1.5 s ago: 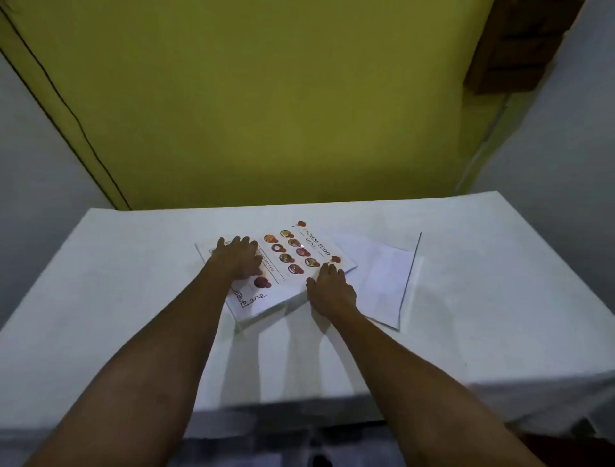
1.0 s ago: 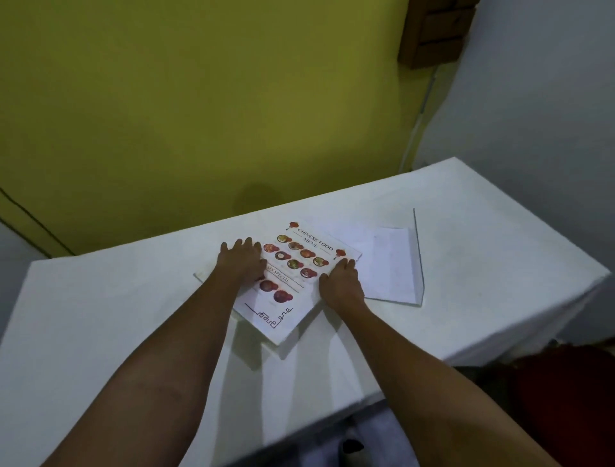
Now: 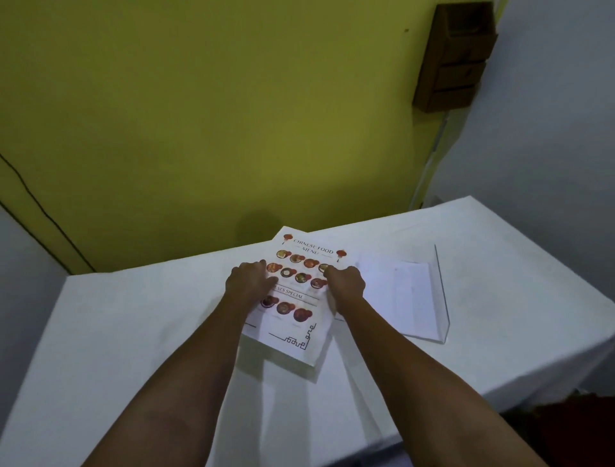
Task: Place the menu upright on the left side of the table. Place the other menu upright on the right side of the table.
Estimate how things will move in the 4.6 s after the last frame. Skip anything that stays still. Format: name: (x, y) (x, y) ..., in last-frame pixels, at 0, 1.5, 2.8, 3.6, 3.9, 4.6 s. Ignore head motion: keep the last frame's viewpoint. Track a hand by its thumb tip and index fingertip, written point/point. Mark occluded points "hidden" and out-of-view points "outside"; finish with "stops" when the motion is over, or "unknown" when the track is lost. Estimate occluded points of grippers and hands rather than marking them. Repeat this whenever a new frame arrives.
Chinese food menu in acrylic stand: (293, 290) (248, 242) stops
left hand: (275, 276)/(263, 273) (242, 289)/(213, 256) (257, 297)/(238, 259) (361, 318)/(335, 299) (369, 319)/(340, 306) (371, 319)/(340, 305)
right hand: (326, 266)/(333, 271) (277, 262)/(283, 215) (323, 251)/(324, 214) (381, 258)/(372, 234) (388, 261)/(381, 245) (391, 268)/(384, 256)

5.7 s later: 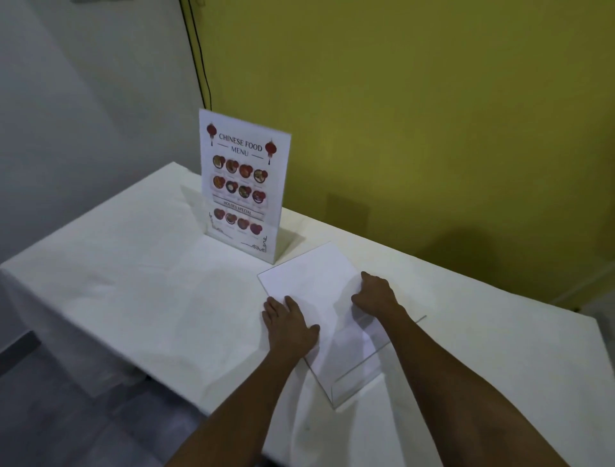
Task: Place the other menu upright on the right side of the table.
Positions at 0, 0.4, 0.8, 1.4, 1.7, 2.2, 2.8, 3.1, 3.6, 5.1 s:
Thai food menu in acrylic stand: (329, 316) (337, 326) (365, 306) (406, 235) (407, 245) (382, 250) (326, 243) (319, 233) (320, 224) (362, 241)
left hand: (315, 322)/(283, 295) (324, 309)/(290, 291) (352, 280)/(320, 259) (426, 213)/(387, 176) (476, 266)/(425, 196) (431, 262)/(400, 209) (304, 229)/(310, 221) (292, 220)/(296, 217) (315, 250)/(265, 222) (336, 236)/(317, 207)
right hand: (357, 294)/(363, 283) (363, 295)/(374, 293) (400, 287)/(405, 289) (436, 251)/(445, 260) (419, 280)/(434, 282) (428, 312)/(423, 286) (379, 203)/(394, 186) (350, 197)/(373, 180) (340, 200)/(351, 190) (394, 259)/(443, 243)

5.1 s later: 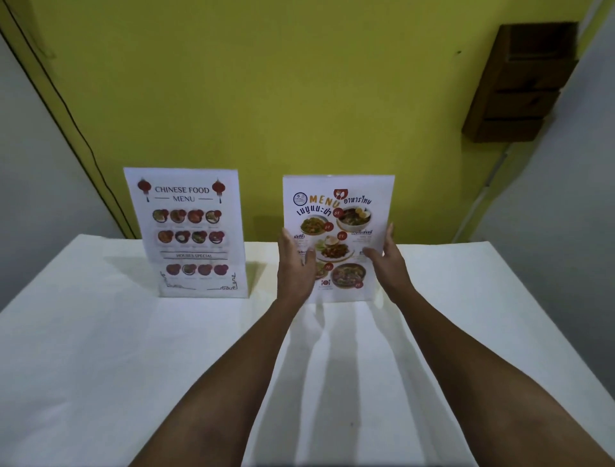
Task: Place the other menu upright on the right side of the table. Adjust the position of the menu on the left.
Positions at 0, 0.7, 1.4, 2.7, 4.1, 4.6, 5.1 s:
Thai food menu in acrylic stand: (336, 242) (335, 242) (459, 210) (478, 234) (465, 237) stops
left hand: (311, 246)/(282, 227) (313, 247)/(283, 225) (445, 212)/(406, 190) (470, 251)/(441, 220) (251, 311)/(234, 284) (159, 303)/(140, 269) (163, 264)/(148, 237)
right hand: (363, 248)/(390, 223) (364, 256)/(388, 230) (496, 222)/(521, 199) (501, 259)/(528, 223) (318, 278)/(318, 236) (230, 288)/(236, 246) (229, 262)/(238, 223)

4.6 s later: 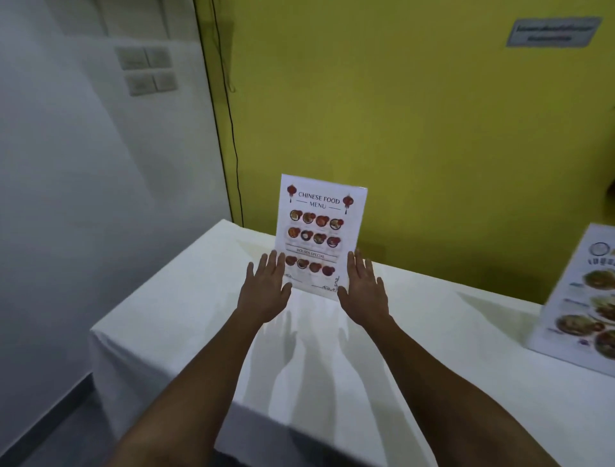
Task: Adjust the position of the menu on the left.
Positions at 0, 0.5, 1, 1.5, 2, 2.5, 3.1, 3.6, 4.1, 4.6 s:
Chinese food menu in acrylic stand: (316, 238) (316, 238) (316, 238) (315, 237) (302, 224) (247, 200) (243, 210) stops
left hand: (289, 280)/(280, 251) (291, 253)/(284, 229) (285, 240)/(283, 213) (291, 238)/(282, 210) (281, 224)/(268, 198) (227, 199)/(214, 176) (221, 211)/(214, 186) (225, 217)/(215, 193) (224, 214)/(214, 196) (222, 215)/(216, 199)
right hand: (342, 286)/(353, 252) (341, 265)/(355, 234) (338, 253)/(359, 224) (332, 249)/(361, 225) (312, 229)/(347, 209) (256, 206)/(285, 186) (253, 223)/(276, 201) stops

